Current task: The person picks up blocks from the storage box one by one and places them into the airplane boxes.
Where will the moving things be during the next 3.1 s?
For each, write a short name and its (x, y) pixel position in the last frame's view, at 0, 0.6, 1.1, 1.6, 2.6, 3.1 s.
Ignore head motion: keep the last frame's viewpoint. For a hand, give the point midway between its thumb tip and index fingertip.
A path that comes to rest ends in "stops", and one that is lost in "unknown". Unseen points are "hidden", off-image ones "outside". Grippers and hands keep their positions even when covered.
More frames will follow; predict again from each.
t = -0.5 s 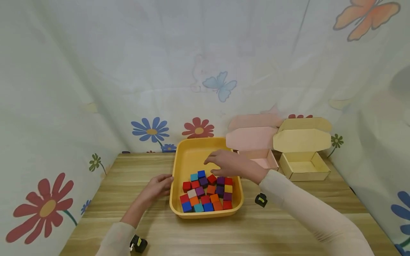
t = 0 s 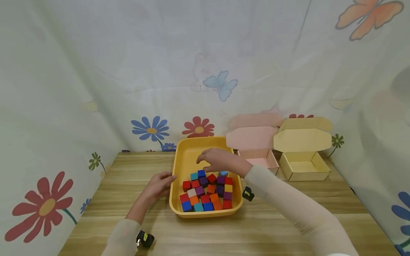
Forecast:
red block: (186, 186) (186, 186) (184, 186) (186, 182) (194, 168) hidden
right hand: (196, 167) (182, 176) (180, 185) (182, 183) (189, 169) unknown

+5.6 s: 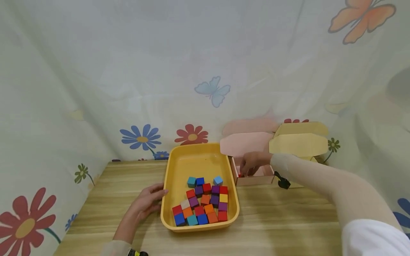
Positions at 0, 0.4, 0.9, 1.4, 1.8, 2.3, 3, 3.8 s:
right hand: (236, 171) (230, 154) (210, 154) (188, 170) (183, 177) (184, 185) (186, 182) unknown

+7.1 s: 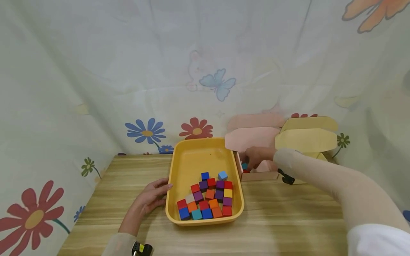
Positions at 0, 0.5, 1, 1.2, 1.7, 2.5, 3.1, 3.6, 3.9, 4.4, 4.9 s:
blue block: (205, 176) (205, 176) (205, 176) (205, 176) (205, 176) (205, 176) (203, 177) (204, 175) (204, 168) (206, 158) (214, 156)
right hand: (241, 167) (242, 163) (232, 147) (225, 147) (209, 151) (195, 169) (198, 180) (199, 176) (198, 169) (201, 160) (208, 159)

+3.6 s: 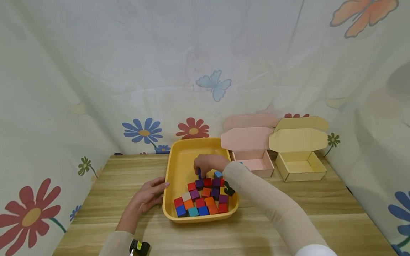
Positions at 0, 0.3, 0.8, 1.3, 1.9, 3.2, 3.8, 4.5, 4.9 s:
blue block: (200, 174) (201, 167) (202, 157) (210, 155) (226, 149) (239, 158) stops
right hand: (196, 175) (195, 168) (197, 159) (205, 157) (221, 152) (234, 158) (233, 158) (239, 159) (236, 159)

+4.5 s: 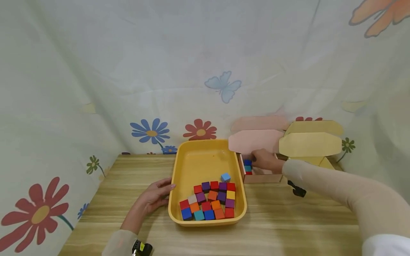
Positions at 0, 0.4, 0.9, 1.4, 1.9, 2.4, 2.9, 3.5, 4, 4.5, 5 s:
red block: (198, 189) (198, 189) (198, 189) (198, 189) (198, 189) (198, 189) (198, 189) (197, 189) (195, 191) (196, 180) (205, 171)
right hand: (246, 162) (244, 162) (240, 157) (227, 153) (211, 159) (191, 171) (192, 188) (194, 189) (190, 194) (192, 183) (200, 172)

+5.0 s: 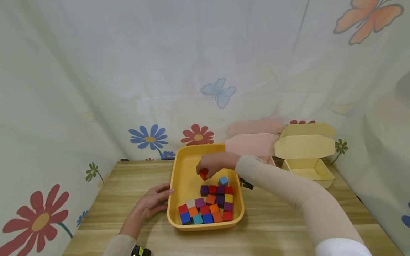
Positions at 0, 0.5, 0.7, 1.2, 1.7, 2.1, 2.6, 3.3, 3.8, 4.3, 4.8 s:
red block: (203, 174) (215, 166) (222, 163) (238, 160) (248, 162) (252, 168) (250, 172) stops
right hand: (198, 176) (210, 167) (217, 165) (232, 163) (243, 164) (246, 169) (241, 171) (240, 164) (227, 159) (212, 164) (195, 177)

